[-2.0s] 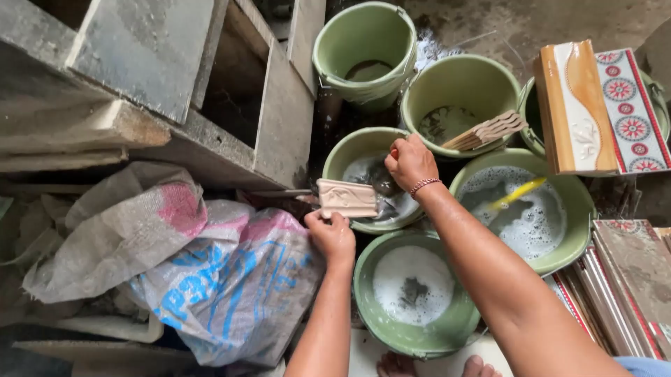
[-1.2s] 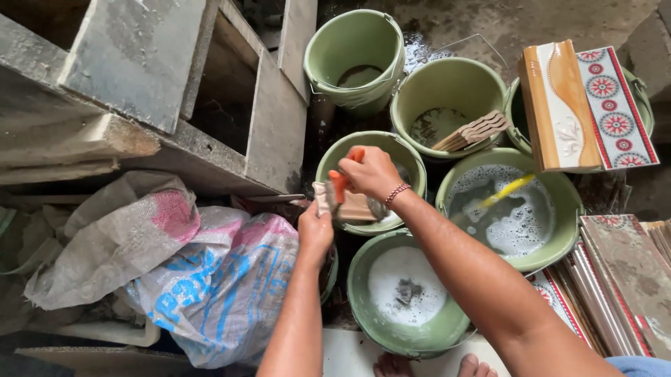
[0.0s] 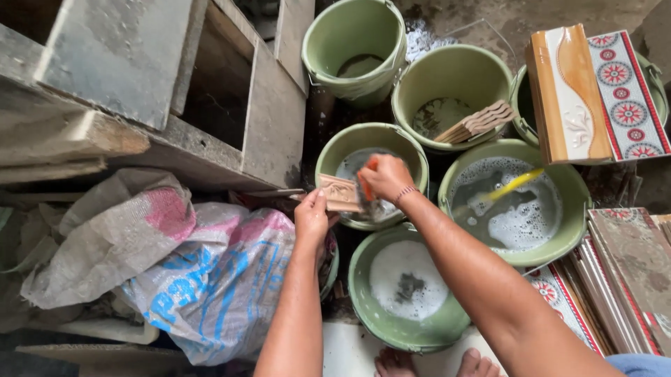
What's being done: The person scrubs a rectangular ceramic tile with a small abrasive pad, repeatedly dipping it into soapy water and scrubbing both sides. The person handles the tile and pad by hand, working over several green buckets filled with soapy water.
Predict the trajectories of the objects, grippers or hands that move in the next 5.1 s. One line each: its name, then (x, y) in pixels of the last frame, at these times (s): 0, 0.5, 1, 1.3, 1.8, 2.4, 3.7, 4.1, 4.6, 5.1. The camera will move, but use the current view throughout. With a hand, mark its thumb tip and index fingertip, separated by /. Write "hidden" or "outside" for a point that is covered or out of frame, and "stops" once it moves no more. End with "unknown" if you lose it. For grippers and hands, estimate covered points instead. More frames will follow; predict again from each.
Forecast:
orange and white ceramic border tile: (342, 195) (360, 192) (350, 205) (356, 203) (344, 207) (351, 204) (349, 206) (353, 205) (357, 206) (353, 212)
orange-handled paintbrush: (367, 183) (385, 142) (375, 173) (332, 187) (351, 185) (372, 173) (372, 190) (375, 176) (376, 174) (367, 176)
left hand: (321, 191)/(321, 184) (332, 194)/(338, 182) (330, 210)/(314, 184) (302, 192)/(305, 183) (299, 190)/(301, 184) (302, 191)/(304, 187) (293, 190)/(306, 189) (302, 192)/(308, 190) (333, 202)/(312, 203) (346, 215)/(331, 210)
right hand: (365, 173)/(365, 185) (386, 130)/(383, 128) (367, 178)/(368, 181) (335, 171)/(335, 175) (341, 180)/(345, 185) (365, 180)/(369, 181) (363, 178)/(370, 185) (367, 180)/(373, 180) (375, 181)/(376, 177) (361, 183)/(360, 184)

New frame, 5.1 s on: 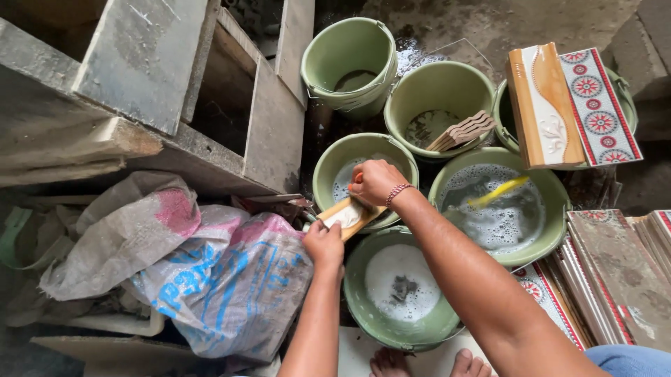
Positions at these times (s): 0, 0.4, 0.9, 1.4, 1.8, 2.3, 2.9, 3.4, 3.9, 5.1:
orange and white ceramic border tile: (347, 217) (338, 225) (337, 228) (334, 230) (334, 225) (335, 226) (328, 230) (329, 226) (382, 264) (361, 280)
orange-handled paintbrush: (359, 181) (356, 180) (382, 179) (393, 172) (379, 183) (372, 172) (367, 196) (377, 182) (355, 198) (355, 198)
gray abrasive pad: (402, 288) (402, 288) (402, 288) (402, 288) (402, 288) (402, 288) (402, 288) (402, 288) (402, 288) (389, 274)
left hand: (340, 219)/(327, 215) (322, 238)/(310, 233) (317, 255)/(308, 256) (313, 257)/(301, 256) (312, 252)/(296, 248) (314, 254)/(296, 248) (315, 253)/(307, 245) (299, 262)/(289, 259) (342, 271)/(334, 264) (376, 269)/(383, 267)
right hand: (353, 187)/(352, 188) (350, 187)/(347, 188) (380, 175)/(379, 173) (388, 177)/(387, 171) (377, 177)/(376, 174) (377, 160)/(377, 156) (372, 177)/(376, 182) (379, 172)/(391, 145) (428, 263)/(425, 257) (391, 284)/(378, 267)

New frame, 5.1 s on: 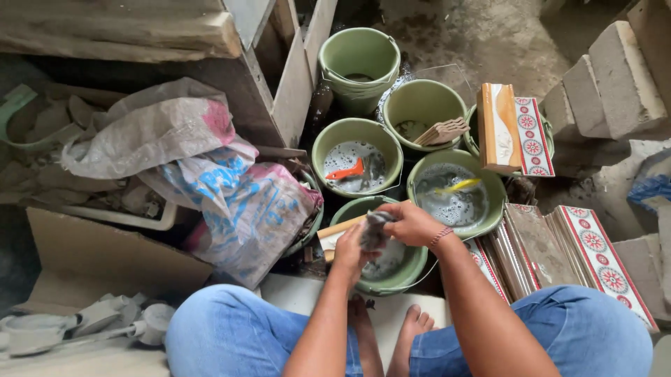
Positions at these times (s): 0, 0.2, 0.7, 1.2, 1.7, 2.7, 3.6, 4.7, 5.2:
orange and white ceramic border tile: (350, 232) (363, 228) (365, 229) (365, 227) (362, 228) (365, 229) (373, 227) (365, 231) (368, 227)
gray abrasive pad: (374, 230) (379, 216) (392, 208) (386, 210) (388, 208) (382, 211) (362, 238) (405, 213) (368, 214)
left hand: (365, 224)/(371, 224) (367, 237)/(369, 218) (347, 253)/(343, 240) stops
right hand: (382, 229)/(371, 218) (379, 218)/(388, 195) (387, 227)/(388, 214) (390, 220)/(385, 218) (384, 205)/(388, 198) (370, 228)/(371, 209) (363, 257)/(354, 236) (398, 229)/(408, 206) (365, 227)/(359, 210)

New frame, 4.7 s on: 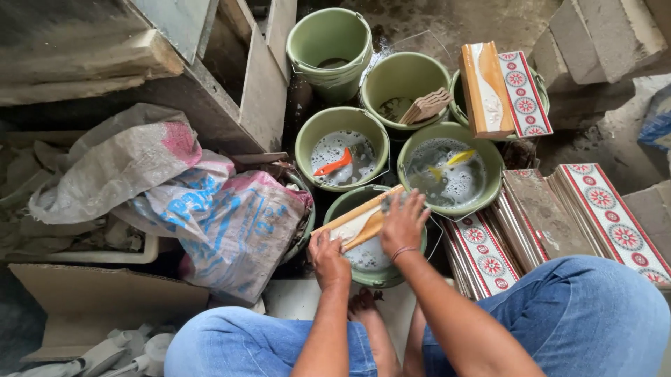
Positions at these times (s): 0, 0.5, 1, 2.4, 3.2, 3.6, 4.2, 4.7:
orange and white ceramic border tile: (360, 224) (362, 219) (367, 214) (372, 216) (366, 220) (365, 221) stops
gray abrasive pad: (396, 200) (358, 207) (341, 214) (347, 218) (360, 220) (354, 225) (390, 208) (380, 219)
right hand: (390, 217)/(398, 193) (356, 221)/(347, 205) (342, 230)/(333, 221) (350, 238)/(338, 224) (369, 245)/(353, 229) (367, 246)/(351, 235) (393, 215)/(393, 208) (386, 223)/(378, 217)

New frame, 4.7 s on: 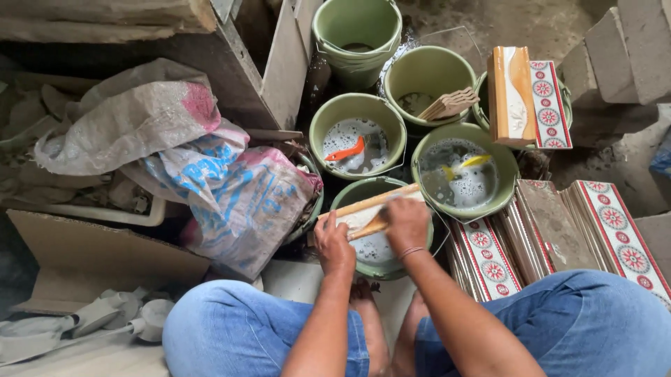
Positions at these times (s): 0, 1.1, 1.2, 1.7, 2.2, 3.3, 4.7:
gray abrasive pad: (390, 212) (356, 218) (376, 217) (383, 209) (400, 206) (413, 198) (364, 217)
right hand: (396, 217)/(388, 209) (359, 231)/(355, 227) (376, 222)/(373, 220) (378, 217)/(378, 220) (393, 211)/(395, 209) (406, 209)/(411, 204) (358, 240)/(356, 219)

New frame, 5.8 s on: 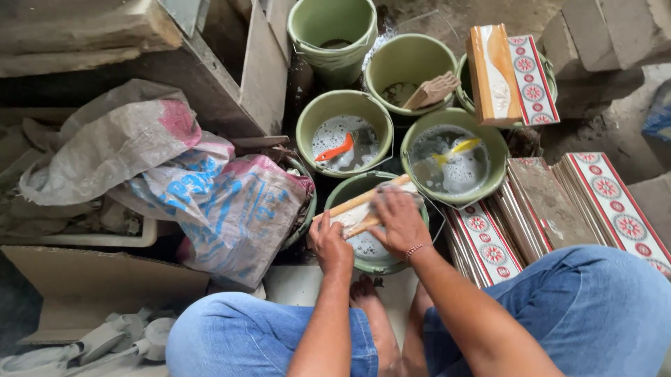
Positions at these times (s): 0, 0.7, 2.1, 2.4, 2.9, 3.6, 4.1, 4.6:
gray abrasive pad: (388, 192) (379, 194) (399, 182) (362, 196) (361, 203) (374, 208) (359, 218) (369, 209)
right hand: (364, 229)/(371, 197) (365, 221)/(365, 197) (376, 203)/(393, 177) (343, 220)/(352, 204) (351, 232)/(349, 210) (356, 233)/(361, 210) (353, 246)/(343, 227) (360, 236)/(354, 218)

